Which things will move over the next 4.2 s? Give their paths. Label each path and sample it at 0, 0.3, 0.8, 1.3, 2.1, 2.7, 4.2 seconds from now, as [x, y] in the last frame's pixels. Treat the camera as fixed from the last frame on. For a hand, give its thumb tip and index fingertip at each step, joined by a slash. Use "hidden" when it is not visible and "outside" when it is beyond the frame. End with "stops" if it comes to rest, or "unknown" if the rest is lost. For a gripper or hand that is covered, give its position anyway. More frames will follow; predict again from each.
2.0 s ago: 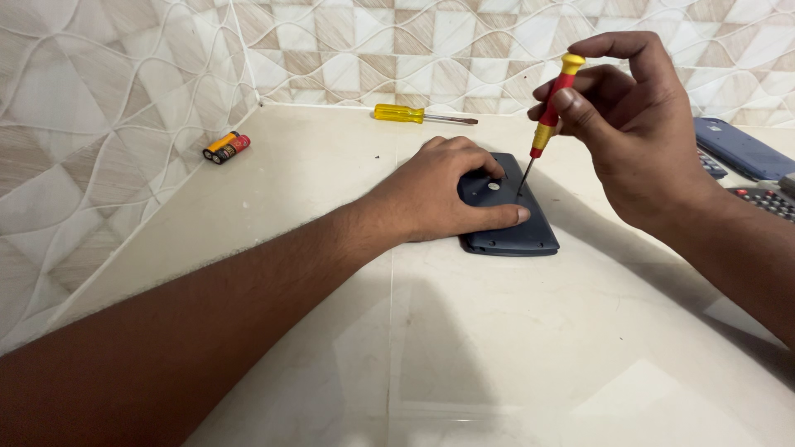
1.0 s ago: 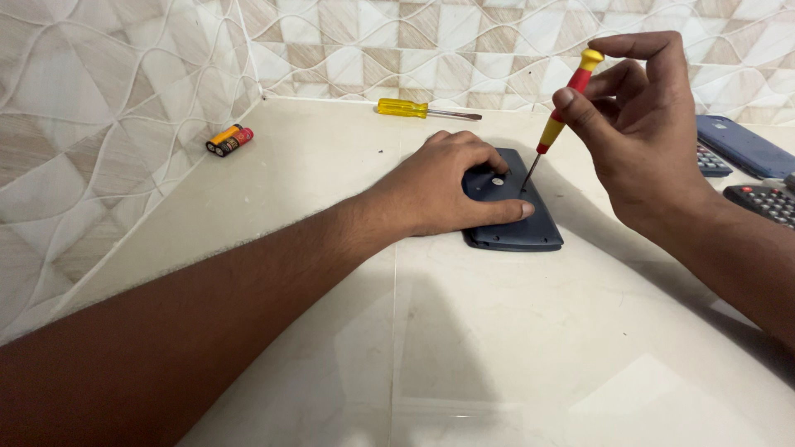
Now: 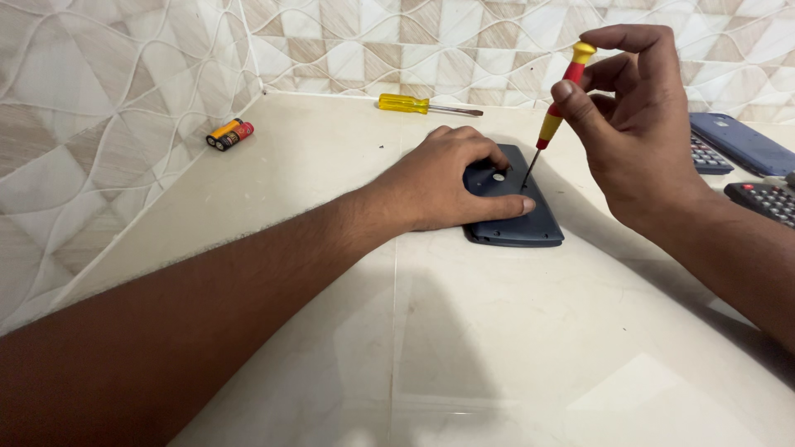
right hand: [561, 100]/[593, 51] [561, 93]/[584, 44] [555, 100]/[586, 49] [580, 92]/[587, 50] [564, 96]/[594, 46] [577, 92]/[597, 50] [577, 93]/[585, 51]

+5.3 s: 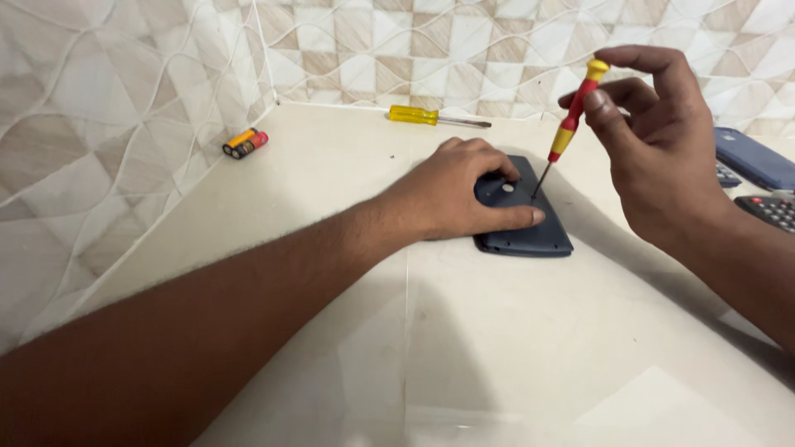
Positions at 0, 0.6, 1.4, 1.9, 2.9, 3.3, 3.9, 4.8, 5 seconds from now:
right hand: [592, 108]/[604, 69] [596, 92]/[596, 68] [600, 97]/[601, 67] [581, 105]/[595, 63] [577, 106]/[596, 63] [586, 99]/[590, 59] [586, 107]/[601, 68] [582, 103]/[603, 67] [589, 103]/[594, 60]

